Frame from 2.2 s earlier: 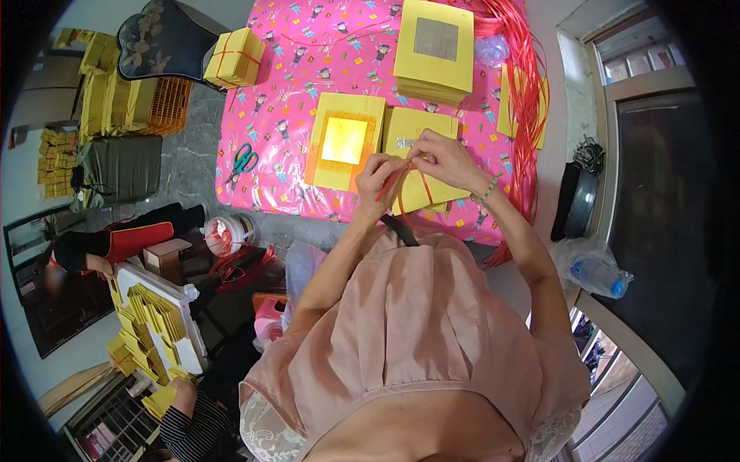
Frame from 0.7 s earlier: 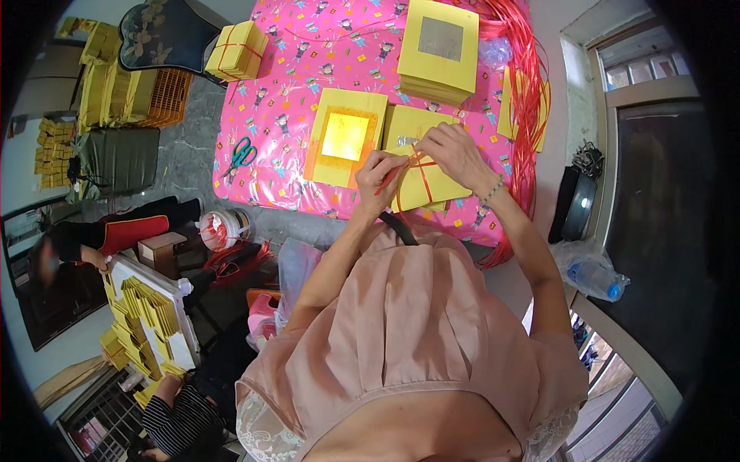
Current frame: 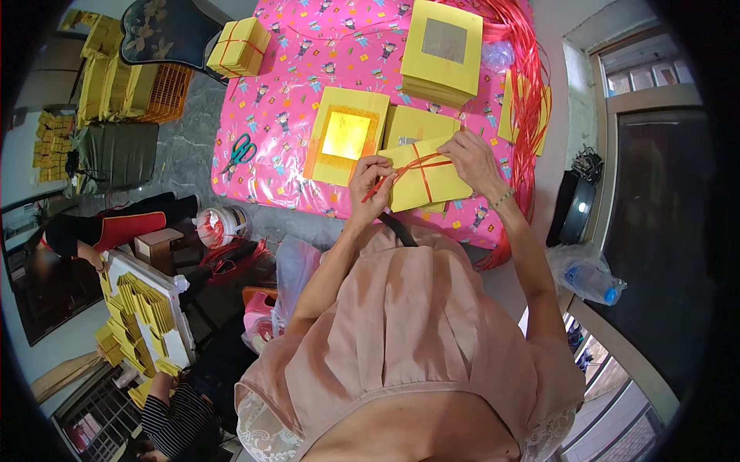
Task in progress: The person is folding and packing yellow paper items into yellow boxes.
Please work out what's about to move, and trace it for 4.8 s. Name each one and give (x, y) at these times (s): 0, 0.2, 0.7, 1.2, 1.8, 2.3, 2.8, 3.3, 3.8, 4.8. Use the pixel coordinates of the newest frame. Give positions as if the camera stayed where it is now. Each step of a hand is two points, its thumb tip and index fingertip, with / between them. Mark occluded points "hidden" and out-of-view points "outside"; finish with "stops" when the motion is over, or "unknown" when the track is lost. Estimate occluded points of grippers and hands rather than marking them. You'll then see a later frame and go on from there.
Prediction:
yellow paper bundle tied with red ribbon: (423, 173) (424, 173) (424, 176) (428, 156) stops
left hand: (393, 175)/(392, 172) (393, 174)/(391, 173) (409, 172)/(397, 159) (420, 202)/(386, 158) (408, 158)/(379, 143) (404, 160)/(378, 143) (425, 181)/(379, 148) (423, 181)/(381, 154) (421, 179)/(384, 155) (414, 147)/(383, 131)
right hand: (450, 154)/(447, 150) (449, 153)/(447, 149) (443, 167)/(453, 145) (464, 169)/(474, 153) (459, 164)/(466, 155) (462, 163)/(463, 155) (462, 168)/(471, 154) (462, 175)/(465, 171) (462, 178)/(469, 177) (452, 149)/(457, 129)

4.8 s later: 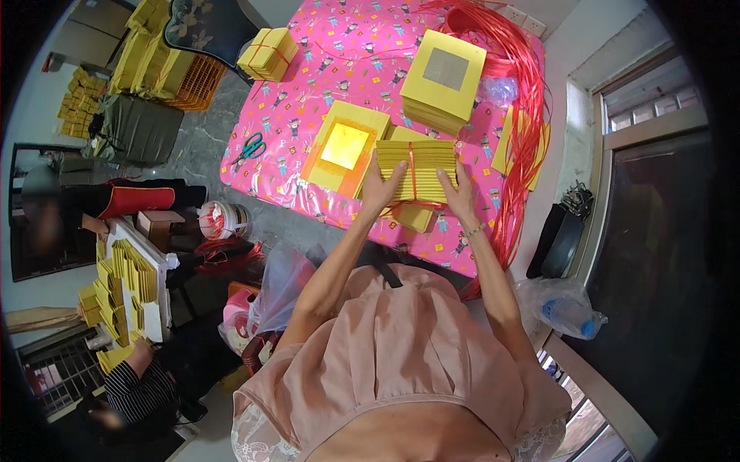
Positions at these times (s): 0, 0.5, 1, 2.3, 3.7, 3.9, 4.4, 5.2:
yellow paper bundle tied with red ribbon: (416, 172) (417, 170) (412, 153) (279, 148) (267, 154) (269, 156) (280, 153) (247, 109)
left hand: (405, 164)/(380, 148) (402, 164)/(377, 150) (367, 142)/(390, 145) (267, 173)/(291, 167) (283, 154)/(264, 146) (247, 183)/(241, 181) (271, 177)/(287, 168) (235, 131)/(238, 136)
right hand: (441, 171)/(449, 154) (448, 171)/(451, 157) (443, 175)/(463, 141) (276, 171)/(269, 142) (278, 139)/(286, 127) (291, 144)/(302, 123) (297, 150)/(303, 136) (275, 86)/(273, 99)

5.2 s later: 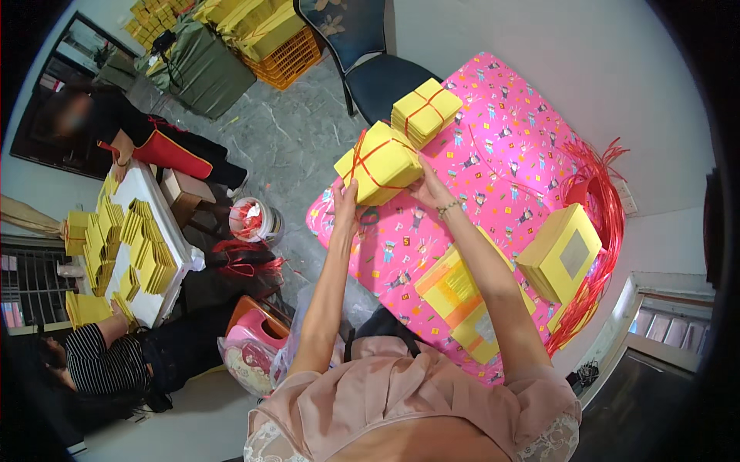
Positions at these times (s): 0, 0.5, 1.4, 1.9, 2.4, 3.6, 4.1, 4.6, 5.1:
yellow paper bundle tied with red ribbon: (380, 164) (391, 148) (385, 147) stops
yellow paper sheaf with gold foil: (453, 275) (453, 275) (475, 288) stops
left hand: (353, 179)/(346, 179) (378, 167)/(362, 166) (427, 294)/(415, 263) (427, 293)/(416, 260) (425, 291)/(418, 258) (427, 298)/(434, 287) (426, 297)/(434, 286) (431, 305)/(437, 289) (428, 307)/(436, 290)
right hand: (420, 157)/(403, 162) (423, 158)/(410, 169) (444, 325)/(459, 308) (444, 318)/(457, 307) (457, 310)/(459, 308) (456, 309)/(456, 309) (453, 319)/(459, 314) (457, 314)/(458, 312) (449, 322)/(457, 315)

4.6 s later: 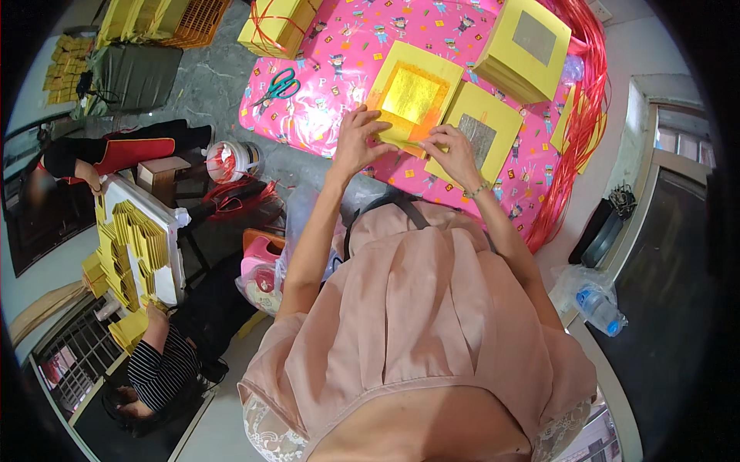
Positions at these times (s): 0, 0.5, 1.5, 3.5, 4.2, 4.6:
yellow paper sheaf with gold foil: (414, 96) (411, 96) (412, 93) (416, 73) stops
left hand: (390, 146)/(388, 126) (388, 150)/(387, 127) (388, 135)/(392, 125) (427, 115)/(429, 85) (426, 118)/(426, 87) (423, 119)/(423, 85)
right hand: (423, 146)/(427, 144) (418, 157)/(425, 147) (422, 150)/(430, 135) (427, 66)/(433, 59) (426, 102)/(431, 98) (427, 105)/(434, 104)

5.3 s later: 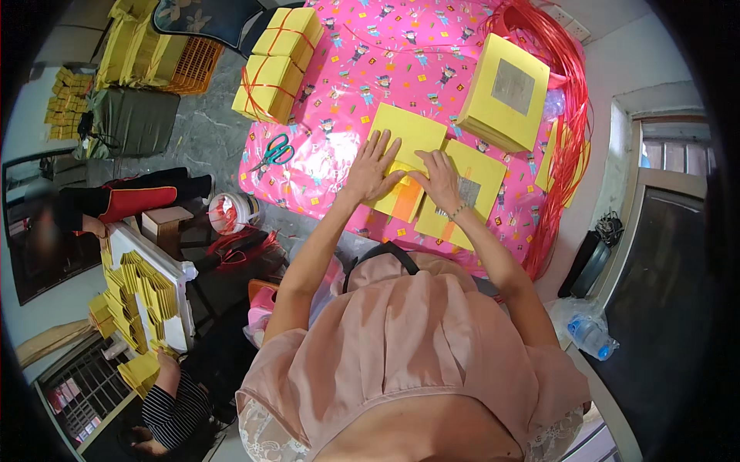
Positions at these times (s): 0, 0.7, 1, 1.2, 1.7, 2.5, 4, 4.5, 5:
yellow paper sheaf with gold foil: (409, 137) (407, 132) (338, 129) (314, 146) (323, 159) stops
left hand: (403, 173)/(397, 139) (402, 142)/(384, 137) (335, 147)/(319, 141) (311, 161)/(301, 156) (322, 172)/(310, 169) (378, 209)/(353, 168) (375, 202)/(376, 194) stops
right hand: (416, 168)/(421, 157) (420, 163)/(419, 151) (416, 197)/(419, 176) (403, 219)/(408, 194) (401, 220)/(405, 197) (409, 222)/(424, 192) (405, 203)/(411, 204) (405, 202)/(412, 203) (399, 210)/(404, 200)

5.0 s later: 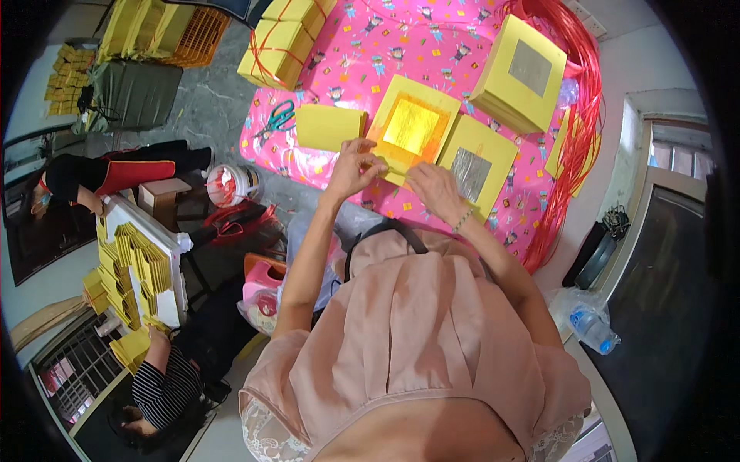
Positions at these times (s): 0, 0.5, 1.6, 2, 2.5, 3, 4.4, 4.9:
yellow paper sheaf with gold foil: (412, 127) (417, 112) (415, 109) (419, 105) (422, 105) (421, 108) (318, 133) (333, 130)
left hand: (384, 169)/(380, 165) (417, 159)/(414, 126) unknown
right hand: (407, 184)/(411, 174) (440, 115)/(444, 114) (426, 98)/(428, 91) (424, 110)/(428, 101) (422, 138)/(427, 137) (428, 143)/(429, 139) (430, 168)/(428, 150) (433, 172)/(430, 154)

